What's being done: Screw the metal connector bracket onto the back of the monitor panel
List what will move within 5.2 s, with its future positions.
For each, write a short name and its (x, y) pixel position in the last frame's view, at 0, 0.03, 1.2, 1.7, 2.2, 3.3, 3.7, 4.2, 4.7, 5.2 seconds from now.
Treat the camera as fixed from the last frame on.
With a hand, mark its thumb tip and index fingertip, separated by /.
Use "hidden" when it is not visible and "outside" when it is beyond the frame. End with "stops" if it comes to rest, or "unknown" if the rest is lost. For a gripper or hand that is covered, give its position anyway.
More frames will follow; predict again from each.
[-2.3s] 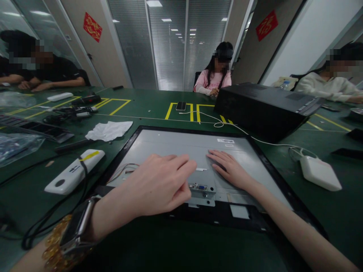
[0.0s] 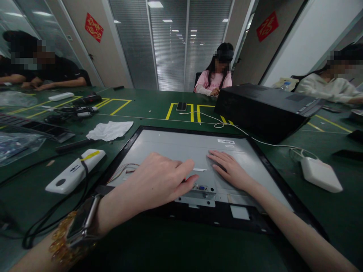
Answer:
orange and black screwdriver: hidden hidden (183, 182) (187, 185) (185, 177) (178, 175) (181, 176) (178, 174) stops
left hand: (192, 177)/(182, 177) (190, 177)/(182, 178) (187, 174)/(183, 177) (188, 185)/(190, 184) (195, 177)/(188, 179) (185, 176)/(185, 181) (183, 177)/(194, 176) (188, 171)/(193, 177) (186, 171)/(182, 180) (184, 176)/(186, 180)

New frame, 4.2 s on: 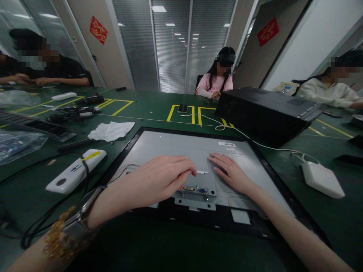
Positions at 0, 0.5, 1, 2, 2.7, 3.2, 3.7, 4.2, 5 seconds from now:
orange and black screwdriver: (180, 175) (177, 173) (178, 175) (179, 181) (181, 184) (178, 173) (178, 172) (177, 173) (180, 174)
left hand: (189, 173)/(194, 180) (188, 173)/(183, 182) (185, 178)/(187, 182) (183, 164)/(181, 169) (187, 166)/(180, 173) (188, 168)/(180, 174) (186, 168)/(176, 175) (187, 171)/(176, 178) (184, 177)/(186, 177)

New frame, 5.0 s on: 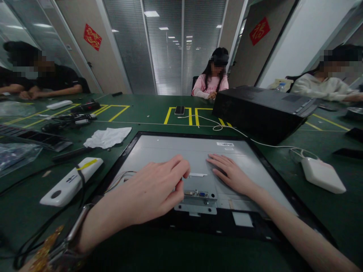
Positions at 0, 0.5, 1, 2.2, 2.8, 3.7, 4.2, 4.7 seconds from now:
orange and black screwdriver: (177, 180) (179, 180) (181, 179) (196, 186) (193, 185) stops
left hand: (181, 183)/(183, 183) (180, 180)/(178, 181) (186, 184)/(187, 174) (202, 191)/(202, 185) (199, 185)/(196, 182) (194, 188)/(192, 188) stops

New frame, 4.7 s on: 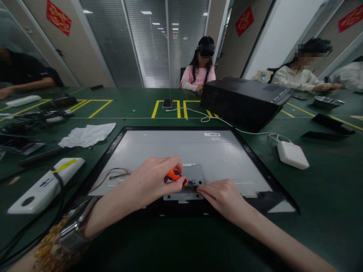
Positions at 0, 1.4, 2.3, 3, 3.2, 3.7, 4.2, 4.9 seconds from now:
orange and black screwdriver: (176, 177) (179, 182) (180, 180) (182, 181) (182, 183) (183, 183) (179, 178) (183, 182)
left hand: (181, 176)/(179, 176) (182, 183)/(181, 182) (188, 182)/(184, 181) (175, 188)/(188, 185) (185, 187)/(188, 191) (177, 188)/(189, 191) (188, 181)/(182, 176) (177, 189)/(189, 188)
right hand: (201, 189)/(197, 192) (196, 186)/(204, 187) (210, 161)/(214, 169) (209, 149)/(205, 148) (209, 149)/(205, 148) (208, 150)/(204, 148) (205, 152)/(198, 145) (205, 152)/(199, 145)

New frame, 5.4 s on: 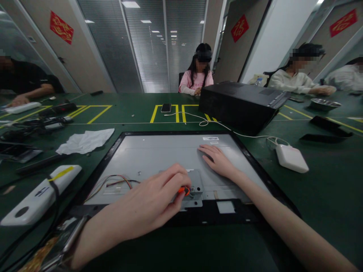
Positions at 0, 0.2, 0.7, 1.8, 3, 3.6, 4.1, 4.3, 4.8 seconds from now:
orange and black screwdriver: (183, 190) (186, 191) (185, 188) (177, 183) (182, 190) (182, 191) (185, 193) (183, 193) hidden
left hand: (177, 193)/(191, 192) (176, 196)/(192, 195) (179, 193)/(190, 191) (182, 185)/(179, 178) (177, 181)/(179, 188) (183, 200)/(190, 194) (179, 188)/(187, 191) (178, 197)/(192, 193) (180, 199)/(187, 205)

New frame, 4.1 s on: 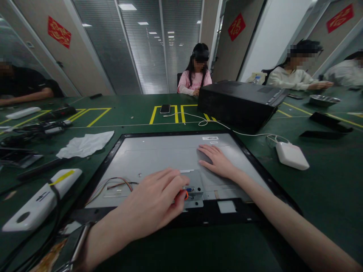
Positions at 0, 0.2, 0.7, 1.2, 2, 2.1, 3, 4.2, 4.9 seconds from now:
orange and black screwdriver: (185, 194) (183, 194) hidden hidden (177, 189) (178, 189) (184, 186) (184, 182) (179, 182)
left hand: (179, 189)/(187, 192) (178, 199)/(192, 194) (180, 200)/(187, 206) (176, 201)/(188, 205) (174, 190)/(178, 188) (173, 190)/(181, 188) (178, 190)/(194, 186) (186, 189)/(195, 175) (184, 180)/(180, 183)

